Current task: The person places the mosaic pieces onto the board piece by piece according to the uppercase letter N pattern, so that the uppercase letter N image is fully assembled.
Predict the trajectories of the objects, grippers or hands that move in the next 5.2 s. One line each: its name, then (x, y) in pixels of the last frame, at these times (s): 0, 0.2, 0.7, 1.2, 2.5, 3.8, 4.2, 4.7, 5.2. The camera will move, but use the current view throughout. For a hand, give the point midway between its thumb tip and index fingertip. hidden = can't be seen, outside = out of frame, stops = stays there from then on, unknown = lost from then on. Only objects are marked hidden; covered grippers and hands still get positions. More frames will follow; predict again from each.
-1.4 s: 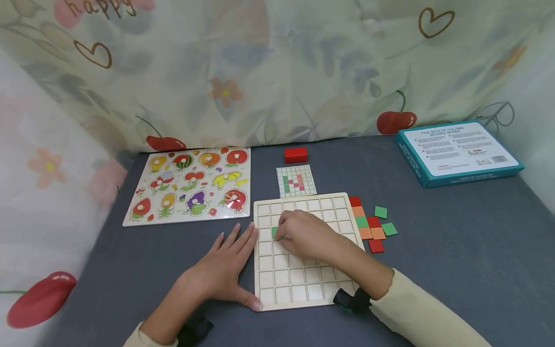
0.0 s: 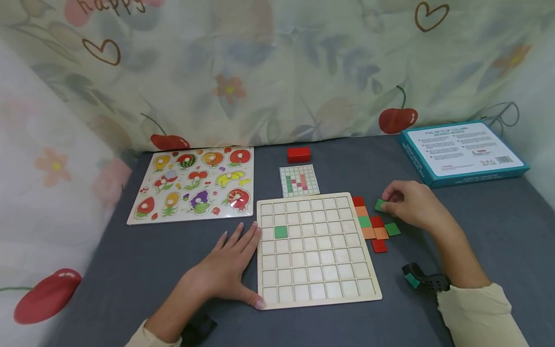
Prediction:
green square tile: (380, 205) (374, 206) (344, 214) (318, 226) (280, 247) stops
green square tile: (392, 229) (392, 229) (392, 229) (392, 229) (392, 229) hidden (393, 230) (382, 228) (334, 247)
right hand: (377, 203) (371, 204) (343, 211) (317, 222) (282, 243) (367, 229) (386, 229) (378, 226) (333, 242)

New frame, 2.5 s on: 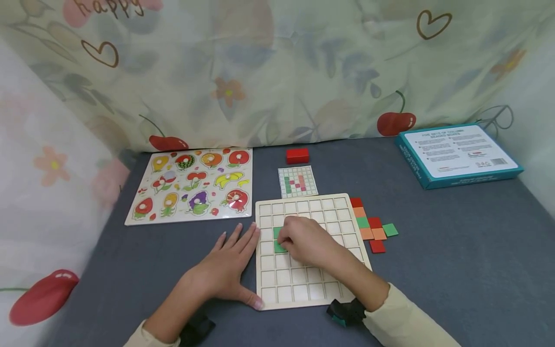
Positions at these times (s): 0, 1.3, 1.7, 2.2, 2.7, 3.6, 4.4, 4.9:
green square tile: (390, 230) hidden (391, 230) (380, 229) (333, 247) (279, 262) stops
right hand: (281, 243) (365, 229) (384, 229) (376, 227) (332, 242) (281, 255) (347, 220) (369, 214)

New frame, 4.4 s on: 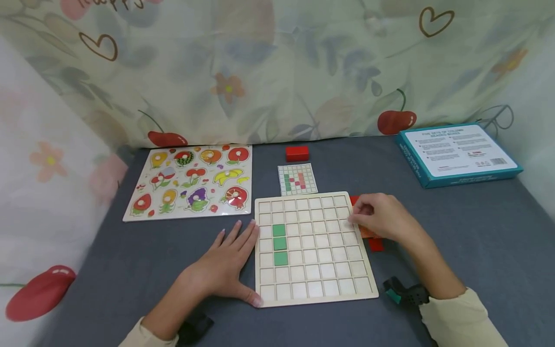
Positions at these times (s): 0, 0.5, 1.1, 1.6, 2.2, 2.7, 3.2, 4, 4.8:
green square tile: (368, 219) (372, 218) (375, 218) (371, 213) (349, 224) (318, 248) (295, 262) (280, 275) (282, 274)
right hand: (347, 218) (369, 213) (369, 216) (367, 212) (346, 222) (317, 244) (294, 257) (280, 269) (328, 221)

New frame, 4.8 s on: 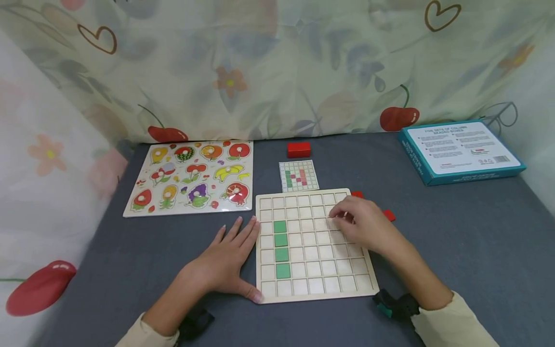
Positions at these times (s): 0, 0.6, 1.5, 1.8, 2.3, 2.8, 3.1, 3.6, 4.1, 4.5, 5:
red square tile: (357, 195) (357, 196) (350, 199) (331, 213) (299, 234) (294, 239) stops
red square tile: (389, 215) (389, 215) (389, 215) (389, 215) (389, 215) (389, 215) (389, 215) (387, 214) (385, 212) (378, 211) (344, 225)
right hand: (329, 218) (355, 197) (351, 198) (332, 210) (302, 232) (295, 237) (306, 232) (371, 211) (381, 213) (375, 207) (342, 223)

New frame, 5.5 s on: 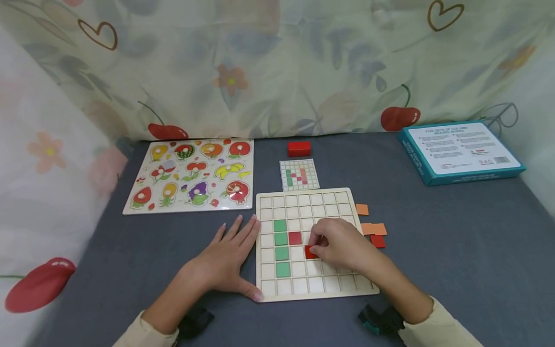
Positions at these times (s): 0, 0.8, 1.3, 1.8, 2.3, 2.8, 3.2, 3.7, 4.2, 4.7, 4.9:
red square tile: (378, 241) (377, 240) (377, 239) (377, 242) (358, 250) (336, 259) (328, 267) stops
right hand: (310, 247) (348, 240) (369, 240) (372, 240) (354, 246) (334, 255) (326, 261) (330, 258) (372, 224) stops

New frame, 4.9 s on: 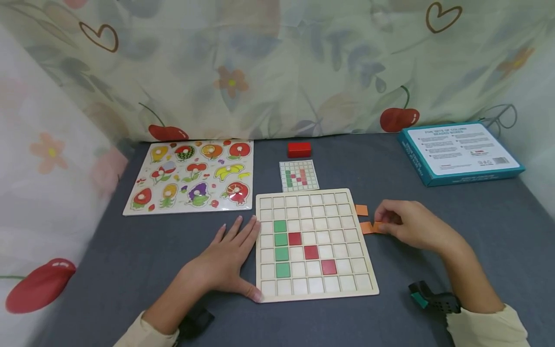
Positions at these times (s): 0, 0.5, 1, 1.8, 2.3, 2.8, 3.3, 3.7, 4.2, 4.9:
orange square tile: (378, 227) (341, 237) (326, 252) stops
orange square tile: (366, 227) hidden hidden hidden (366, 229) (367, 228) (335, 231) (323, 237) stops
right hand: (372, 225) (337, 233) (325, 246) (352, 225) (364, 229) (360, 226) (332, 228) (321, 234) (329, 225) (356, 208)

